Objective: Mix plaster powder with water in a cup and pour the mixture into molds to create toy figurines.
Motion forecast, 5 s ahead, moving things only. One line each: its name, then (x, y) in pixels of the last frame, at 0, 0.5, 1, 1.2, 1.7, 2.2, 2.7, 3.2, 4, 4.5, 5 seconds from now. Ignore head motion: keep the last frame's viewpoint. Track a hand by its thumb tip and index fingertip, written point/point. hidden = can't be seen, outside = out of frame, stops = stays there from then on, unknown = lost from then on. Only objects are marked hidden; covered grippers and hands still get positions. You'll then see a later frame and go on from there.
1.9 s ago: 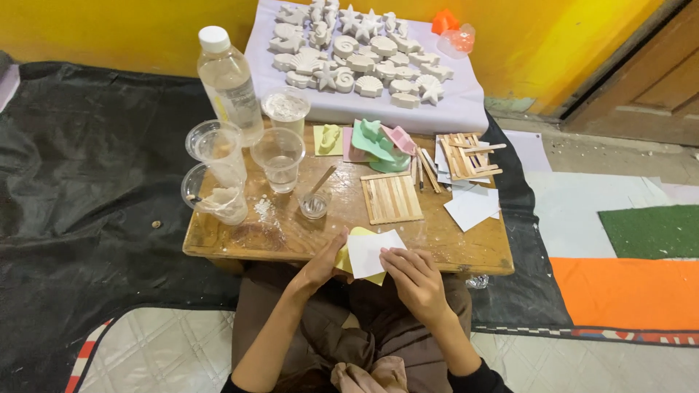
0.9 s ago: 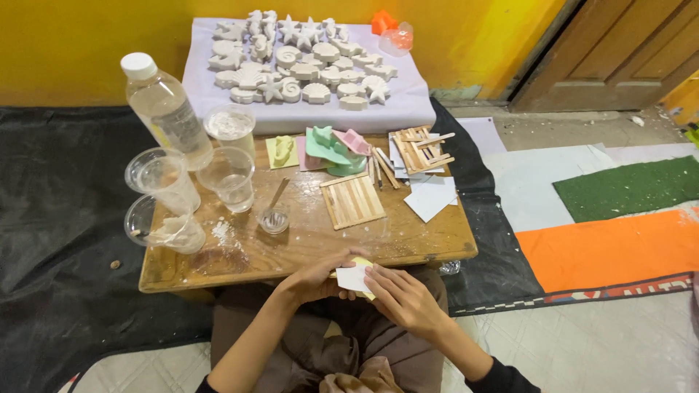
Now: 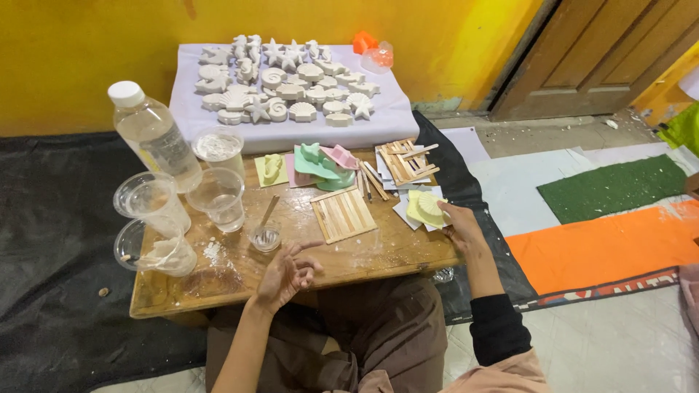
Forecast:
yellow silicone shell mold: (427, 209) (423, 202) (396, 209) stops
small clear mixing cup: (265, 240) (265, 240) (265, 240) (280, 242) (282, 246) (287, 248) (290, 242) stops
plastic cup of plaster powder: (220, 152) (220, 152) (220, 152) (220, 152) (220, 152) (221, 149) (246, 160) (288, 193) (286, 189) (282, 192) (281, 192)
square popsicle stick mat: (343, 214) (343, 214) (343, 214) (343, 214) (343, 214) (343, 214) (343, 214) (343, 214) (343, 214) (369, 193) (415, 171)
left hand: (291, 240)/(320, 240) (303, 258)/(314, 254) (301, 245)/(252, 220) (300, 241)/(272, 222) (298, 257)/(270, 227) (312, 259)/(278, 225) (279, 224)/(248, 193) (304, 210)/(271, 177) (303, 251)/(265, 206) (310, 252)/(267, 211) (296, 228)/(257, 199)
right hand: (436, 202)/(436, 207) (438, 198)/(456, 190) (333, 231)/(336, 220) (337, 210)/(340, 203) (246, 142)/(250, 141) (243, 137)/(248, 142) (266, 143)/(270, 146) (311, 178)/(315, 180) (334, 230)/(364, 203) (392, 200)/(405, 188) (416, 162)/(434, 152)

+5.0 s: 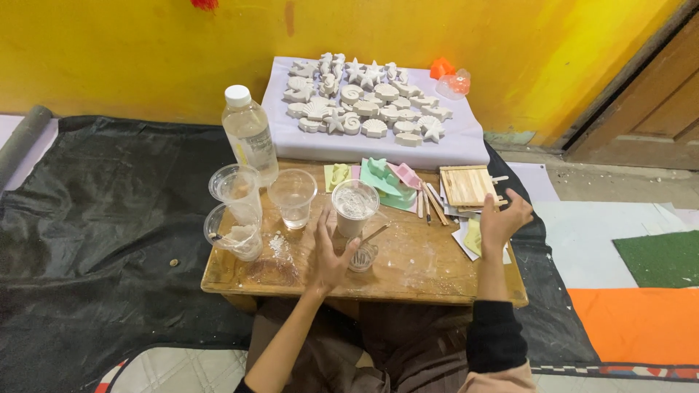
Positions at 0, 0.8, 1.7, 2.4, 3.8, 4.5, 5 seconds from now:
plastic cup of plaster powder: (354, 207) (365, 236) (362, 240) (349, 242) (347, 245) (354, 247) (353, 248)
left hand: (361, 243)/(328, 209) (383, 253)/(351, 211) (384, 259)/(347, 217) (373, 259)/(331, 222) (361, 273)/(325, 240) (363, 270)/(333, 240) (360, 268)/(332, 239)
right hand: (486, 197)/(508, 190) (409, 231)/(396, 237) (430, 225)/(414, 234) (430, 223)/(417, 229) (428, 249)/(413, 253) (418, 227)/(405, 237) (409, 238)/(398, 246)

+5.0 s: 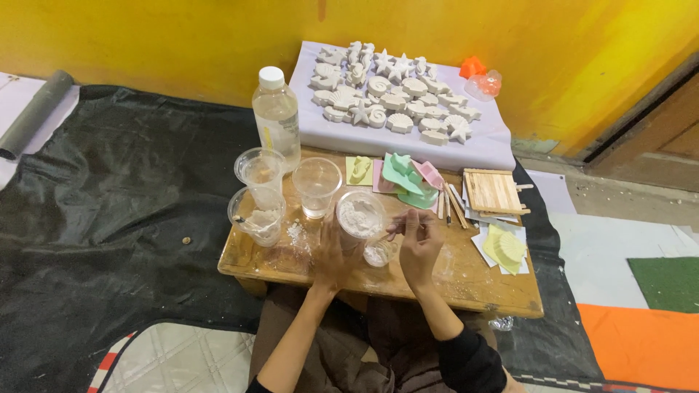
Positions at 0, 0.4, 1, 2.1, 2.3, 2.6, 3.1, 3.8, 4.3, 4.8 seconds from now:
metal spoon: (390, 222) (393, 212) (406, 241) (380, 210) (376, 203) (376, 210) (375, 213) (372, 216) (372, 210) (367, 217)
right hand: (415, 211)/(404, 219) (429, 203)/(417, 212) (451, 233)/(439, 240) (410, 201)/(401, 210) (400, 189)/(393, 198) (397, 202)/(390, 211) (388, 205)/(386, 215) (378, 204)/(374, 217) (384, 198)/(381, 207) (372, 214)/(368, 223)

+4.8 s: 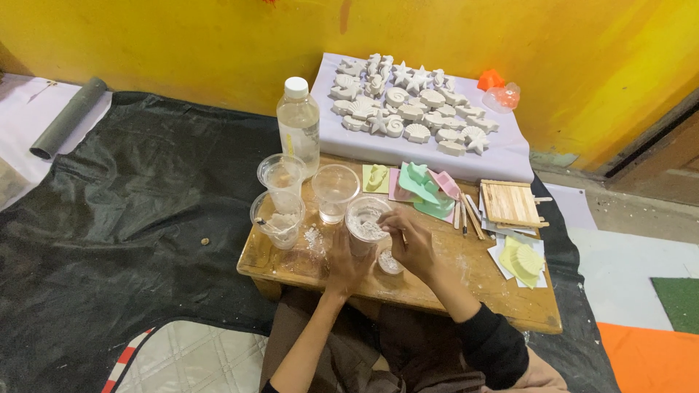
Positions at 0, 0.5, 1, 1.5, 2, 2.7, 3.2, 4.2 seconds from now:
metal spoon: (379, 224) (387, 222) (390, 220) (389, 232) (400, 222) (415, 257) (413, 257) (379, 230)
right hand: (384, 221)/(380, 229) (399, 221)/(391, 228) (416, 212)/(406, 219) (392, 237)/(386, 242) (436, 210)/(424, 218) (449, 253)/(437, 258) (449, 256)/(439, 259) (384, 231)/(377, 235)

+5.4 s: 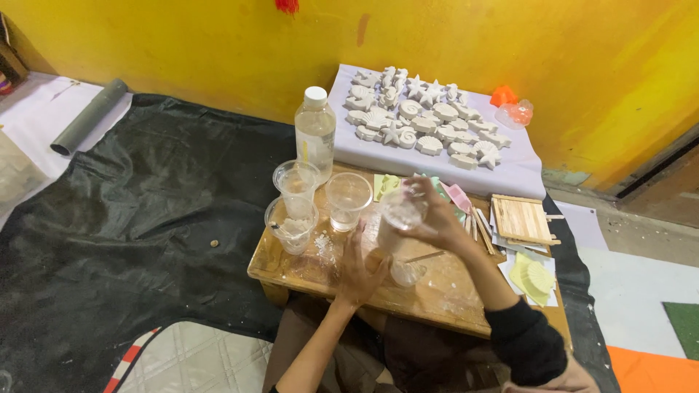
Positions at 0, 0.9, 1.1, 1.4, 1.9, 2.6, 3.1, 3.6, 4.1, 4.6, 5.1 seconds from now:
plastic cup of plaster powder: (400, 216) (356, 146) stops
clear plastic cup of water: (347, 201) (347, 201) (347, 201) (347, 201) (352, 193) (376, 228) (394, 237) (396, 241) (399, 242) stops
left hand: (390, 256)/(362, 221) (362, 240)/(344, 218) (360, 241)/(336, 212) (366, 238)/(334, 206) (376, 201)/(344, 176) (387, 253)/(376, 205) (396, 266)/(398, 221) (394, 274)/(396, 216) (396, 275)/(398, 224) (395, 272)/(400, 227) (396, 271)/(400, 230)
right hand: (393, 230)/(407, 183) (346, 159)/(363, 133) (346, 163)/(363, 126) (384, 168)/(399, 137) (402, 268)/(405, 252) (400, 259)/(442, 245) (388, 280)/(406, 253) (388, 284)/(406, 266) (389, 282)/(405, 264) stops

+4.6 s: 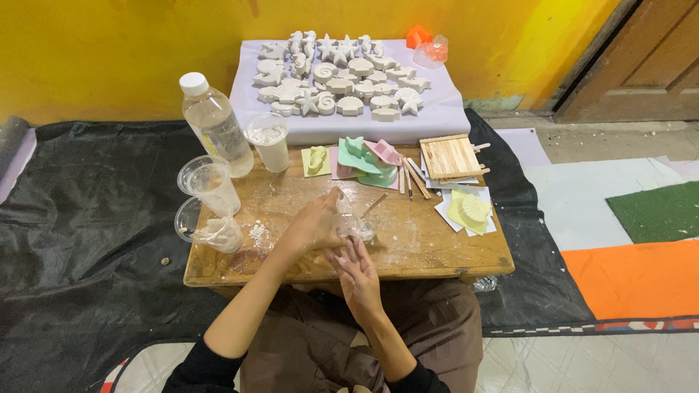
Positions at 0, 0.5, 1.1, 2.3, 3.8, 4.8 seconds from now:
wooden stirring stick: (374, 206) (374, 206) (374, 206) (375, 203) (379, 232) (382, 233)
clear plastic cup of water: (344, 215) (346, 217) (345, 215) (265, 172) (271, 179) (271, 179)
left hand: (344, 247)/(339, 202) (344, 247)/(341, 205) (345, 246)/(343, 206) (292, 176)/(248, 160) (376, 259)/(364, 219) (376, 260)/(366, 220)
right hand: (341, 257)/(354, 232) (341, 260)/(352, 233) (342, 261)/(351, 234) (374, 213)/(388, 188) (384, 225)/(381, 230) (383, 225)/(378, 228)

